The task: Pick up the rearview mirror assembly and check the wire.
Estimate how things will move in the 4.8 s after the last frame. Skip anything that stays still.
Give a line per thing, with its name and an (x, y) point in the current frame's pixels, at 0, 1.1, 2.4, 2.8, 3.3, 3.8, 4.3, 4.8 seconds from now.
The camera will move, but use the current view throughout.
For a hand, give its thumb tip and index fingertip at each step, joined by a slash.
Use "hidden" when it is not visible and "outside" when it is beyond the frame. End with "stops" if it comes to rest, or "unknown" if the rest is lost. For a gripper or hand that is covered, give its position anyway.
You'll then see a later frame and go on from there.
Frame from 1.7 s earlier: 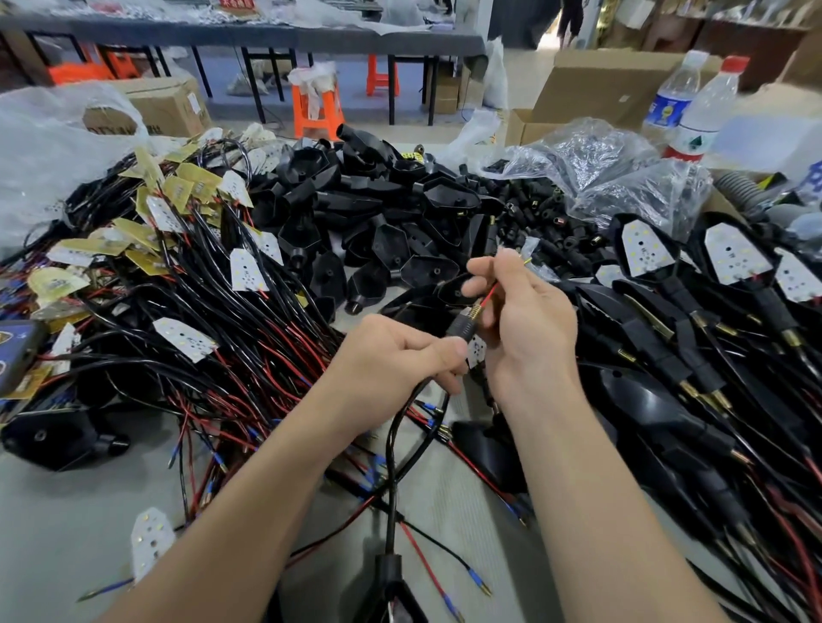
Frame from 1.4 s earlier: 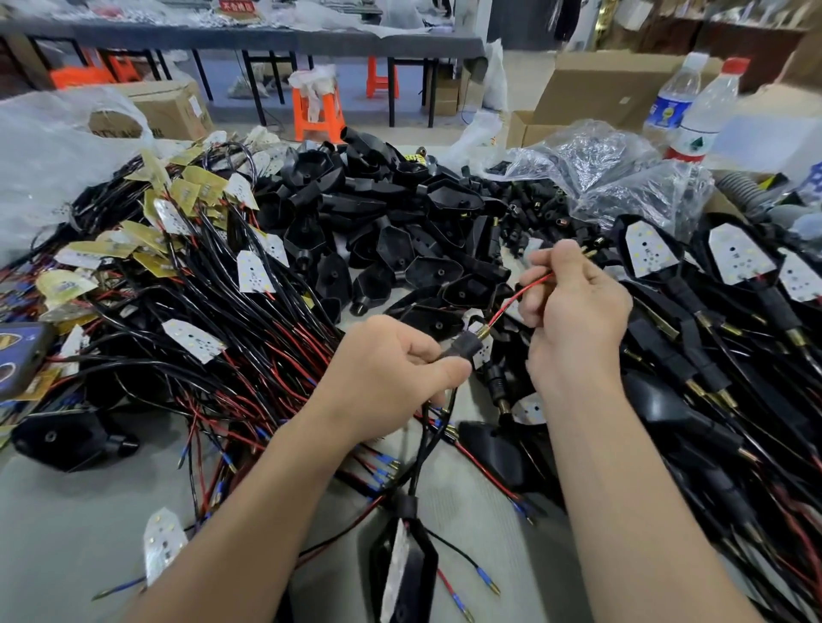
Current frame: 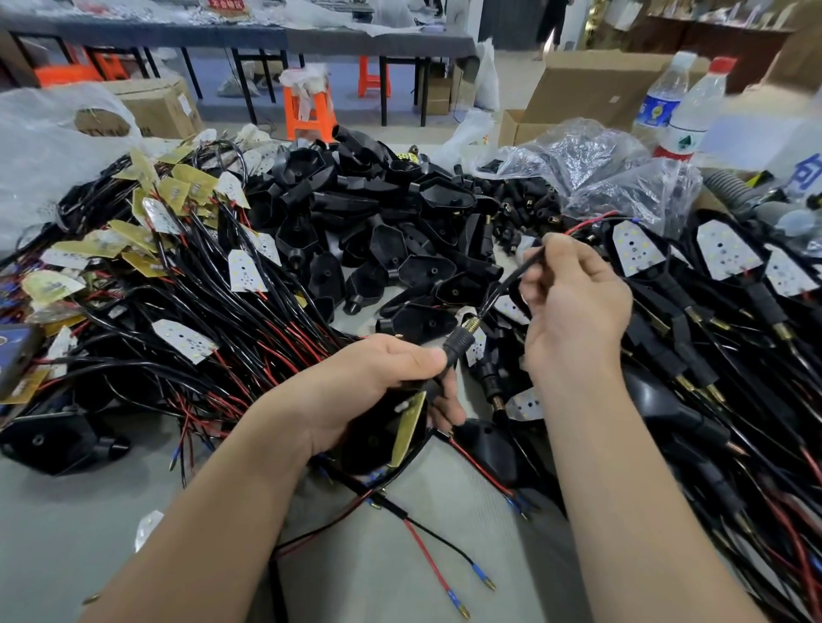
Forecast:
black mirror housing with white LED board and cable: (389, 430) (379, 314) (376, 298) (369, 298) (373, 309) stops
black connector stem with brass thread: (459, 342) (435, 296) (452, 276) (441, 281) (444, 285) (439, 286) (436, 280) (429, 282)
left hand: (448, 355)/(460, 395) (369, 279)/(374, 302) (349, 269)/(356, 319) (345, 270)/(349, 271) (360, 285)/(366, 271) (357, 280)/(365, 269) (351, 279)/(364, 272) (361, 277)/(375, 271)
right hand: (545, 240)/(545, 247) (447, 297)/(447, 284) (433, 275)/(431, 268) (431, 281)/(422, 273) (435, 285)/(442, 277) (422, 293)/(432, 282) (426, 277)/(431, 270) (406, 292)/(412, 277)

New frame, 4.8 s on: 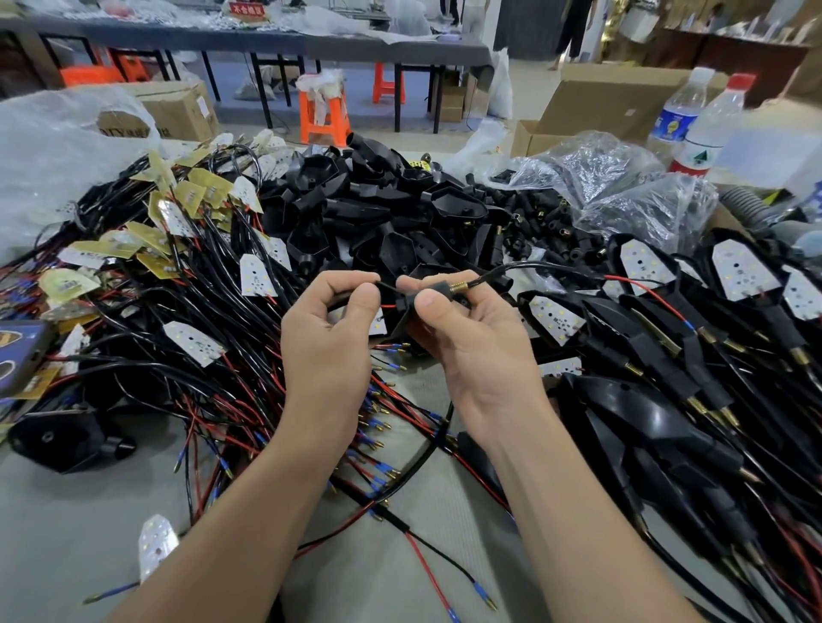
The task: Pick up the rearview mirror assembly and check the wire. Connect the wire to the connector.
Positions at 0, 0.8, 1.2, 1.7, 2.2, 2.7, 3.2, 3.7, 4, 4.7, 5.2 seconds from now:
black mirror housing with white LED board and cable: (380, 316) (405, 310) (468, 263) (633, 160) (619, 207) (525, 193) (578, 162) (667, 117) (654, 178) hidden hidden
black connector stem with brass thread: (438, 293) (472, 272) (556, 257) (761, 108) (712, 173) (612, 150) (650, 127) (754, 56) (747, 200) hidden hidden
left hand: (370, 285)/(384, 280) (397, 298)/(416, 292) (464, 245)/(485, 250) (604, 141)/(619, 161) (604, 191)/(606, 209) (464, 199)/(514, 207) (571, 300)/(604, 271) (682, 294)/(684, 269) (667, 201)/(688, 213) (632, 286)/(622, 317) (300, 298)/(310, 270)
right hand: (415, 302)/(421, 287) (454, 271)/(450, 283) (641, 295)/(648, 188) outside (776, 177)/(768, 181) (705, 93)/(696, 151) (727, 65)/(724, 136) outside outside (610, 349)/(640, 360) (372, 315)/(359, 318)

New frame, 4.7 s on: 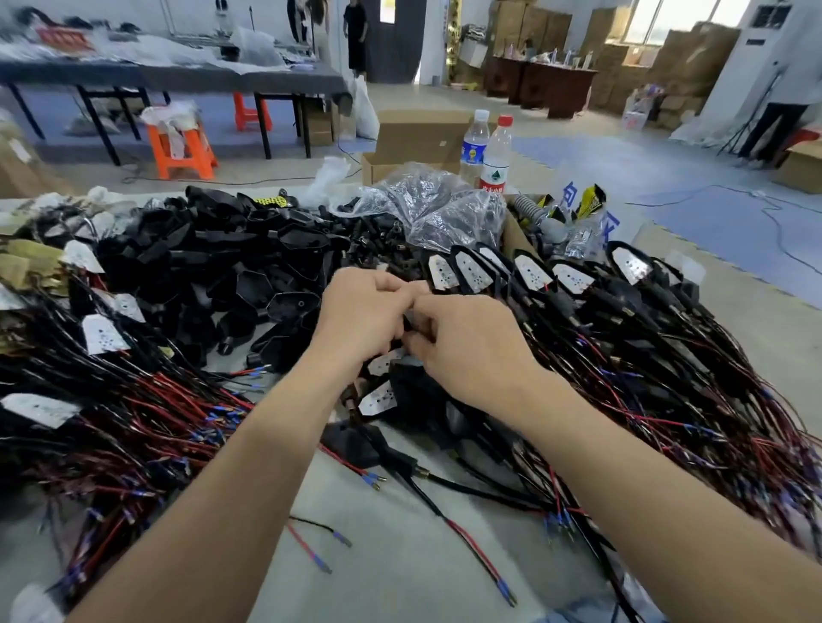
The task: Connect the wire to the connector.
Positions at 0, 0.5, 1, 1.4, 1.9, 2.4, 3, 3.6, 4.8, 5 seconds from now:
white and yellow LED board with cable: hidden hidden hidden (269, 231) (349, 260) (366, 263) (368, 261) (401, 275) (409, 301) (410, 307)
black plastic mirror housing shell: hidden hidden hidden hidden hidden hidden (252, 320) (275, 316) (301, 331) (297, 330)
left hand: (419, 286)/(416, 309) (160, 344)/(167, 318) (163, 349)/(141, 318) (227, 315)/(250, 323) (252, 308)/(266, 310) (280, 338)/(286, 335) (235, 317)/(242, 324) (259, 326)/(259, 300) (284, 356)/(287, 324) (278, 350)/(281, 326)
right hand: (406, 333)/(422, 337) (234, 345)/(224, 350) (217, 287)/(209, 298) (277, 263)/(269, 268) (312, 300)/(300, 303) (322, 310)/(325, 290) (316, 304)/(318, 293) (313, 301)/(314, 298) stops

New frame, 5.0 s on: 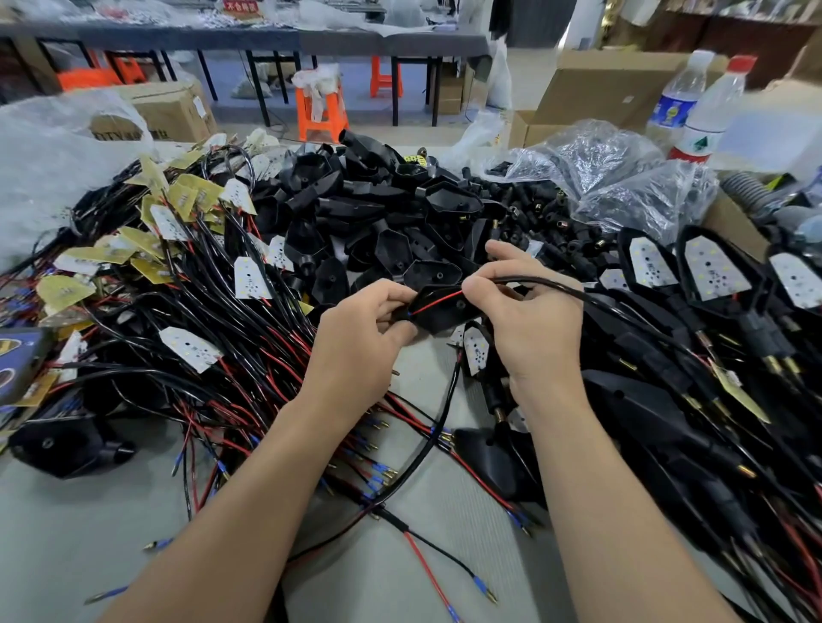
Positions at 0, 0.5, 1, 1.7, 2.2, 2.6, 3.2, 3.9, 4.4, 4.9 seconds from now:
white and yellow LED board with cable: (604, 306) (571, 294) (528, 270) (431, 248) (448, 310) (438, 306) (433, 310) (415, 303) (414, 326) (390, 378)
black plastic mirror housing shell: (441, 308) (451, 303) (458, 266) (528, 246) (499, 283) (497, 280) (490, 284) (470, 288) (482, 278) (421, 220)
left hand: (412, 328)/(420, 300) (432, 318)/(444, 289) (323, 260)/(348, 248) (271, 280)/(285, 299) (471, 321)/(471, 287) (428, 304)/(436, 253) (452, 317)/(453, 296) (416, 304)/(422, 276) (443, 312)/(454, 287) (410, 274)/(424, 296)
right hand: (468, 282)/(470, 277) (442, 291)/(446, 285) (464, 288)/(484, 258) (543, 234)/(527, 228) (493, 252)/(503, 249) (501, 259)/(494, 225) (483, 274)/(488, 252) (488, 258)/(482, 246) (492, 257)/(489, 240) (450, 256)/(432, 256)

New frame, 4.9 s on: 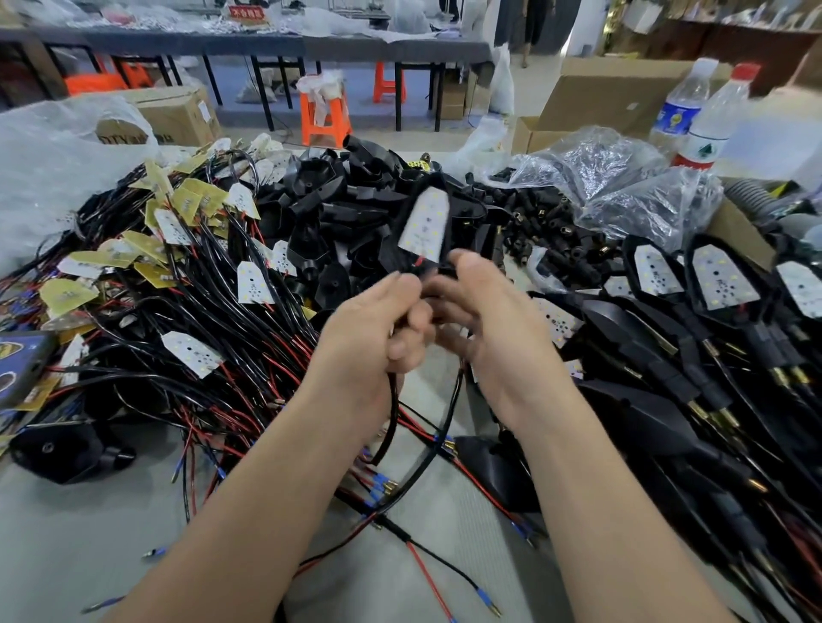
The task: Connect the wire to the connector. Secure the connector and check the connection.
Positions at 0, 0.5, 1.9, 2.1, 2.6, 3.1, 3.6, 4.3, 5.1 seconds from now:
white and yellow LED board with cable: (392, 385) (358, 319) (483, 367) (487, 386) (458, 397) (452, 391) (447, 388) (432, 381) (430, 402)
black plastic mirror housing shell: (424, 227) (255, 212) (418, 393) stops
black connector stem with brass thread: hidden hidden hidden hidden hidden hidden hidden (446, 303) (471, 295)
left hand: (413, 281)/(426, 303) (283, 246)/(300, 236) (397, 284)/(411, 315) (384, 282)/(401, 315) (405, 302)/(415, 292) (400, 317)/(405, 300) (402, 321)/(409, 301) (373, 330)/(398, 307) (413, 322)/(426, 321)
right hand: (452, 263)/(435, 262) (401, 332)/(391, 346) (437, 303)/(428, 334) (425, 299)/(420, 363) (419, 325)/(422, 364) (559, 272)/(559, 281) (519, 260)/(516, 269) (467, 287)/(459, 286) (492, 284)/(486, 278)

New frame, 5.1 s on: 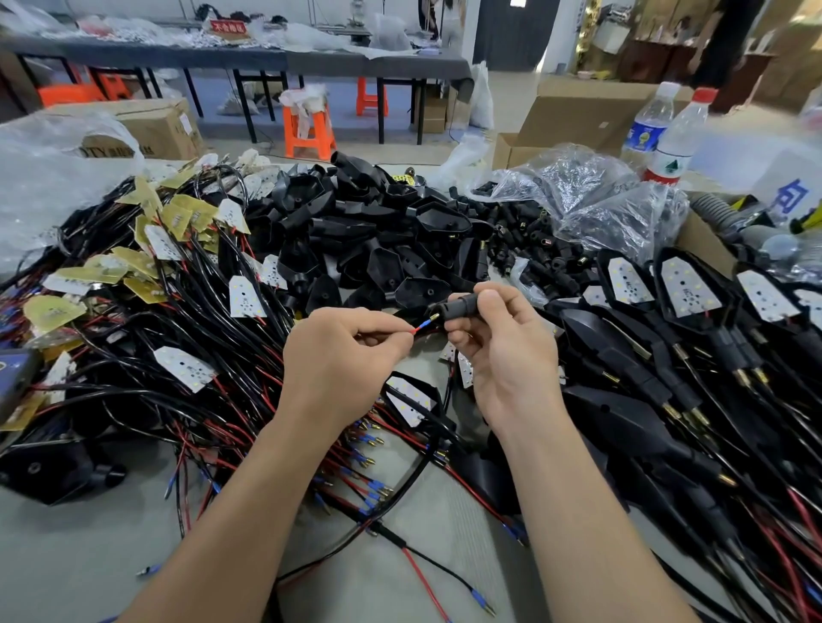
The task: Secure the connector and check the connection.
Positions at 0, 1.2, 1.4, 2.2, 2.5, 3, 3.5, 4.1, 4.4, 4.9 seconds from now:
white and yellow LED board with cable: (424, 411) (449, 446) (432, 444) (427, 441) (432, 423) (410, 430) (420, 432) (445, 415) (477, 403) (454, 412)
black connector stem with brass thread: (460, 307) (436, 333) (451, 318) (435, 319) (450, 310) (437, 317) (435, 316) (461, 325) (480, 319) (462, 338)
left hand: (405, 334)/(419, 333) (428, 345)/(423, 289) (420, 320)/(417, 299) (411, 328)/(415, 318) (409, 317)/(369, 283) (412, 323)/(409, 310) (426, 328)/(410, 326) (421, 327)/(405, 332) (398, 324)/(396, 308) (431, 335)/(449, 349)
right hand: (480, 296)/(474, 290) (447, 309)/(439, 304) (469, 304)/(465, 294) (451, 305)/(454, 295) (466, 300)/(469, 290) (459, 300)/(433, 296) (443, 300)/(415, 298) (486, 300)/(456, 294) (509, 294)/(488, 277) (480, 300)/(453, 307)

